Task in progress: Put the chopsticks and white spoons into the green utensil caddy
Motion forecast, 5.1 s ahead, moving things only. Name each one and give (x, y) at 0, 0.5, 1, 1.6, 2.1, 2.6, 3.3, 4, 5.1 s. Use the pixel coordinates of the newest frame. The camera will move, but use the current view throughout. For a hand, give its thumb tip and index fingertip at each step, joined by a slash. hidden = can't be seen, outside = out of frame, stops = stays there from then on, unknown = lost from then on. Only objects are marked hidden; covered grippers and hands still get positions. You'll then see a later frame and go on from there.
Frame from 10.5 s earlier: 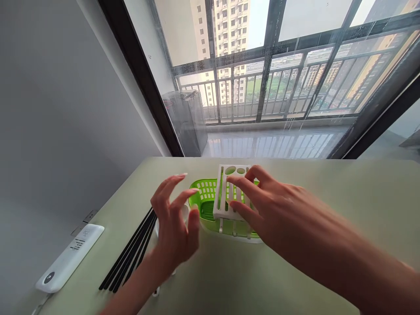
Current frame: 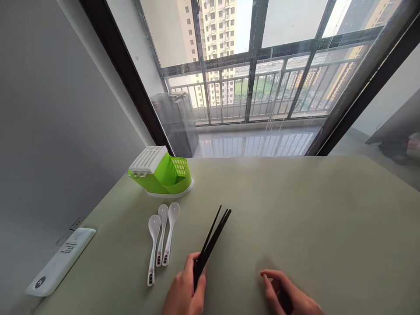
bundle of black chopsticks: (207, 250) (222, 249) (228, 254) (225, 262) stops
three white spoons: (161, 238) (161, 238) (161, 238) (161, 238) (165, 231) (180, 228) (258, 250) (261, 248) (266, 267)
left hand: (201, 269)/(203, 258) (215, 277)/(213, 253) (222, 295)/(222, 259) (179, 255)/(162, 240) (171, 237)/(152, 231) (178, 238)/(176, 229) (251, 271)/(253, 246) (248, 277)/(260, 251) (150, 166)/(150, 158)

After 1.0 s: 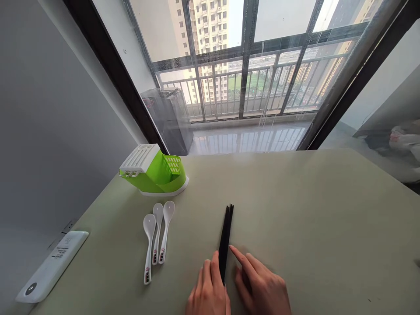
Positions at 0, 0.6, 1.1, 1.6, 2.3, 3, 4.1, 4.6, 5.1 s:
green utensil caddy: (155, 173) (155, 173) (155, 173) (155, 173) (155, 173) (155, 173) (159, 173) (226, 168) (236, 173)
bundle of black chopsticks: (224, 249) (220, 258) stops
three white spoons: (157, 237) (157, 237) (160, 231) (175, 227) (251, 244) (254, 242) (259, 260) stops
left hand: (219, 289)/(218, 254) (175, 254)/(157, 240) (167, 237)/(147, 232) (173, 238)/(171, 228) (246, 265)/(247, 241) (243, 270)/(254, 245) (141, 167)/(142, 158) (236, 172)/(231, 154) (193, 194)/(187, 177)
right hand: (241, 268)/(232, 247) (243, 271)/(232, 257) (244, 271)/(233, 261) (244, 270)/(234, 263) (262, 252)/(266, 229) (260, 254)/(266, 230) unknown

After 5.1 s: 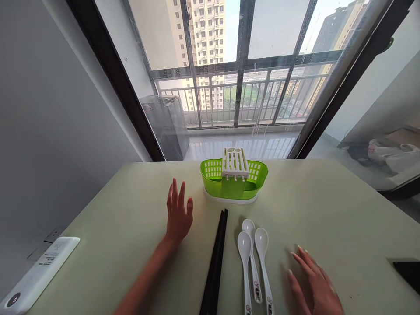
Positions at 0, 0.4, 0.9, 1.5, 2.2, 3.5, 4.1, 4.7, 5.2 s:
pair of black chopsticks: hidden hidden hidden hidden hidden hidden hidden (221, 250) (219, 238)
left hand: (191, 199)/(186, 182) (184, 203)/(180, 189) (188, 208)/(188, 196) (188, 209)/(189, 196) (189, 208)/(191, 195) (183, 206)/(187, 203) (184, 207)/(189, 205) (185, 208)/(189, 206) (188, 211)/(192, 208)

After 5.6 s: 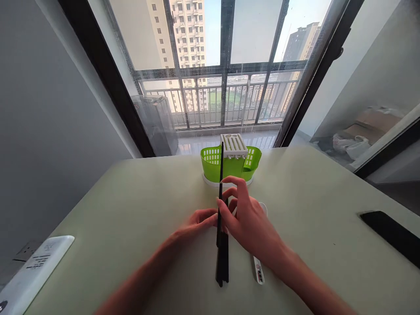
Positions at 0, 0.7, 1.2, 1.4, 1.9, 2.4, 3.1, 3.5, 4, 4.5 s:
pair of black chopsticks: (220, 194) (215, 184) (213, 190) (213, 189) (212, 130) (212, 143) stops
left hand: (219, 215)/(229, 224) (215, 208)/(219, 210) (216, 211)/(219, 213) (216, 211)/(219, 211) (187, 192)/(199, 187) (188, 194)/(201, 197) (190, 194)/(201, 199) (191, 193)/(201, 200) (192, 193)/(201, 199) (194, 194)/(202, 201)
right hand: (222, 202)/(222, 185) (209, 185)/(208, 192) (208, 189)/(208, 196) (208, 185)/(210, 191) (222, 114)/(224, 124) (213, 129)/(216, 133) (214, 130)/(214, 118) (222, 218)/(225, 223) (225, 237)/(229, 241) (222, 237)/(227, 241)

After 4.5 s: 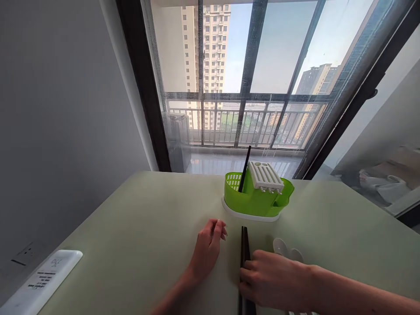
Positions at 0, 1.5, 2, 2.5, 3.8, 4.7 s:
pair of black chopsticks: (243, 270) (255, 214) (247, 227) (238, 242) (238, 228) (251, 166)
left hand: (220, 221)/(226, 230) (239, 242)/(242, 236) unknown
right hand: (251, 284)/(258, 293) (254, 223)/(256, 229) unknown

